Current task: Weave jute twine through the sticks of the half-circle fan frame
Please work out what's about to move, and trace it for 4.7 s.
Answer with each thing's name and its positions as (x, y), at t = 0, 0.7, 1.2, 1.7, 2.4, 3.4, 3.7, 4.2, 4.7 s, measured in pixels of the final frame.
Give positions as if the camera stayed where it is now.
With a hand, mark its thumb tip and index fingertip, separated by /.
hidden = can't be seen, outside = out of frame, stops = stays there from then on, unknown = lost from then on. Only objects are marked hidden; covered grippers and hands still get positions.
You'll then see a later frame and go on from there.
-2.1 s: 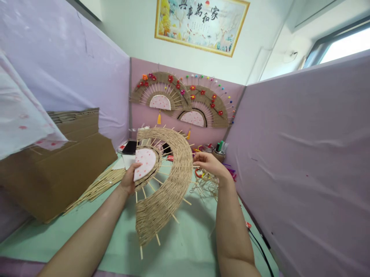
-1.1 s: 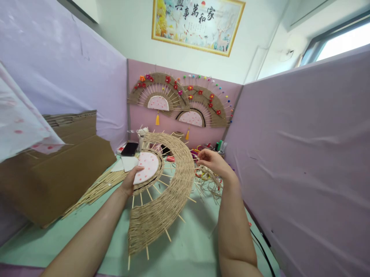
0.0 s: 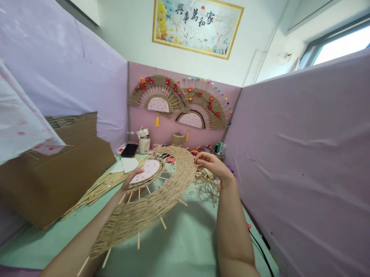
half-circle woven fan frame: (160, 197) (154, 171) (150, 154) (149, 152) (170, 187) (163, 211) (166, 215) (166, 212) hidden
loose jute twine: (208, 187) (207, 186) (209, 189) (217, 189) (201, 187) (212, 190) (211, 189) (208, 189) (212, 189)
right hand: (197, 161)/(196, 161) (212, 166)/(211, 168) (223, 166)/(222, 167) (221, 162)/(223, 160) (191, 152)/(189, 142) (202, 160)/(203, 160) (198, 165)/(198, 166) (194, 165)/(191, 163) (198, 162)/(198, 160)

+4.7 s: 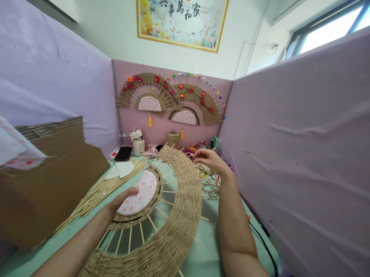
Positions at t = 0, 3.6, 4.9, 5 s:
half-circle woven fan frame: hidden (169, 221) (162, 238) (162, 240)
right hand: (195, 161)/(194, 158) (191, 157)/(189, 161) (194, 173)/(194, 171) (193, 172)/(192, 171)

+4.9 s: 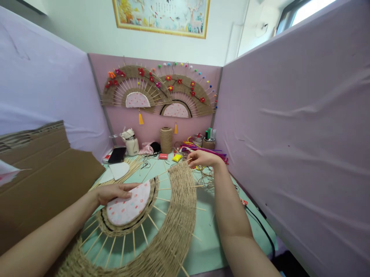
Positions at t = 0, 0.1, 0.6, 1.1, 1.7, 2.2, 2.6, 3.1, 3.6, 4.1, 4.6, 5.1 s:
half-circle woven fan frame: (162, 235) (162, 237) (161, 230) (171, 212) (173, 205) (174, 210) (175, 211) (175, 208) (173, 202) (142, 183) (140, 182) (134, 178)
loose jute twine: (206, 180) (205, 180) (204, 179) (204, 187) (199, 176) (205, 177) (207, 174) (207, 178) (201, 179) (203, 178) (194, 185) (193, 194)
left hand: (131, 196)/(145, 186) (132, 197)/(146, 188) (134, 192)/(144, 182) (141, 180)/(148, 170) (141, 177)/(144, 169) (142, 182)/(146, 172) (145, 184)/(147, 171) (144, 182)/(144, 170) (140, 178)/(139, 169) (114, 173)/(120, 168) (114, 174)/(123, 166) (108, 172)/(118, 166)
right hand: (189, 167)/(189, 165) (187, 167)/(186, 165) (185, 156)/(184, 155) (194, 135)/(186, 139) (185, 150)/(184, 150) (191, 146)/(192, 149) (198, 141)/(197, 143) (193, 148)/(191, 150) (185, 163)/(181, 160) (197, 158)/(197, 160) (210, 136)/(209, 137) (198, 157)/(196, 156)

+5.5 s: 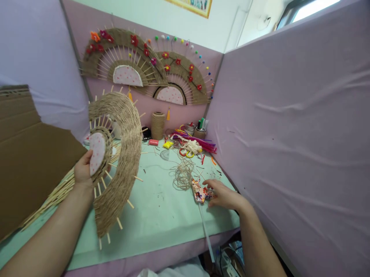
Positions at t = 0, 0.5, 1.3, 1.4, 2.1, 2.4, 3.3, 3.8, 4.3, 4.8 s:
half-circle woven fan frame: (121, 160) (122, 160) (125, 162) (125, 163) (124, 163) (125, 164) (128, 164) (154, 183) (158, 189) (157, 185)
loose jute twine: (184, 175) (184, 175) (184, 175) (184, 175) (168, 125) (158, 156) (157, 156) (147, 150) (149, 151) (152, 152)
floral patterned glue gun: (202, 192) (215, 180) (216, 176) (217, 179) (221, 182) stops
left hand: (91, 152)/(102, 147) (91, 152)/(102, 146) (92, 153)/(103, 144) (92, 153)/(103, 145) (91, 153)/(102, 145) (91, 153)/(101, 145) (93, 153)/(105, 146) (122, 160)/(126, 152) (129, 164)/(129, 154) (124, 160)/(125, 150)
right hand: (210, 203)/(203, 186) (216, 179)/(211, 179) (220, 179)/(217, 173) (222, 182)/(219, 176) (187, 121)/(184, 119) (183, 162)/(179, 154) (174, 160)/(171, 160) (171, 116)/(166, 117) unknown

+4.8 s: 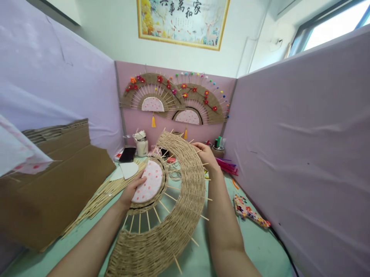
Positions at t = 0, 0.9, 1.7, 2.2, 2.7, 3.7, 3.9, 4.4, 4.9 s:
half-circle woven fan frame: (176, 206) (137, 185) (162, 196) (174, 207) (173, 206) (169, 196) (167, 195) (166, 193) (164, 188)
loose jute twine: (175, 173) (180, 175) (200, 183) (205, 182) (208, 186) (205, 187) stops
left hand: (147, 177)/(148, 167) (120, 170)/(129, 165) (135, 173)/(138, 164) (145, 177)/(146, 167) (145, 176)/(146, 165) (139, 173)/(139, 163) (138, 172)/(137, 163) (136, 170)/(135, 162) (133, 170)/(131, 161)
right hand: (192, 146)/(190, 147) (215, 145)/(212, 150) (191, 154)/(189, 150) (190, 143)/(184, 147) (200, 144)/(198, 149) (198, 143)/(192, 151) (197, 144)/(192, 151) (194, 150)/(192, 155) (191, 154)/(188, 157)

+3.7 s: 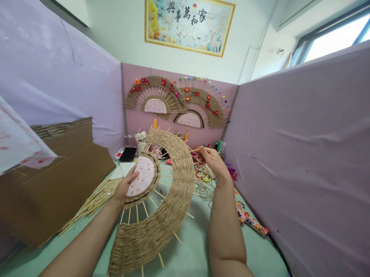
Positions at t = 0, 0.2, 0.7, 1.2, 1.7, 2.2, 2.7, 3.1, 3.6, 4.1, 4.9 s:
half-circle woven fan frame: (168, 198) (166, 196) (165, 194) (163, 189) (162, 187) (161, 186) (161, 187) (162, 186) (161, 184) (162, 183) (164, 171)
loose jute twine: (204, 190) (203, 190) (204, 191) (202, 192) (202, 192) (202, 191) (202, 192) (203, 193) (200, 195) (197, 193) (197, 195)
left hand: (140, 172)/(139, 163) (138, 172)/(137, 163) (137, 170)/(135, 161) (133, 169)/(132, 160) (131, 168)/(130, 160) (130, 169)/(130, 161) (130, 169)/(129, 161) (130, 169)/(129, 161) (130, 169)/(130, 162) (142, 175)/(149, 172) (138, 173)/(141, 167)
right hand: (199, 146)/(193, 153) (198, 147)/(193, 154) (195, 153)/(192, 157) (191, 156)/(188, 159) (190, 162)/(187, 163) (190, 163)/(187, 165) (192, 165)/(187, 168) (192, 165)/(192, 169) (186, 171)/(181, 175) (186, 165)/(179, 168) (189, 170)/(192, 176)

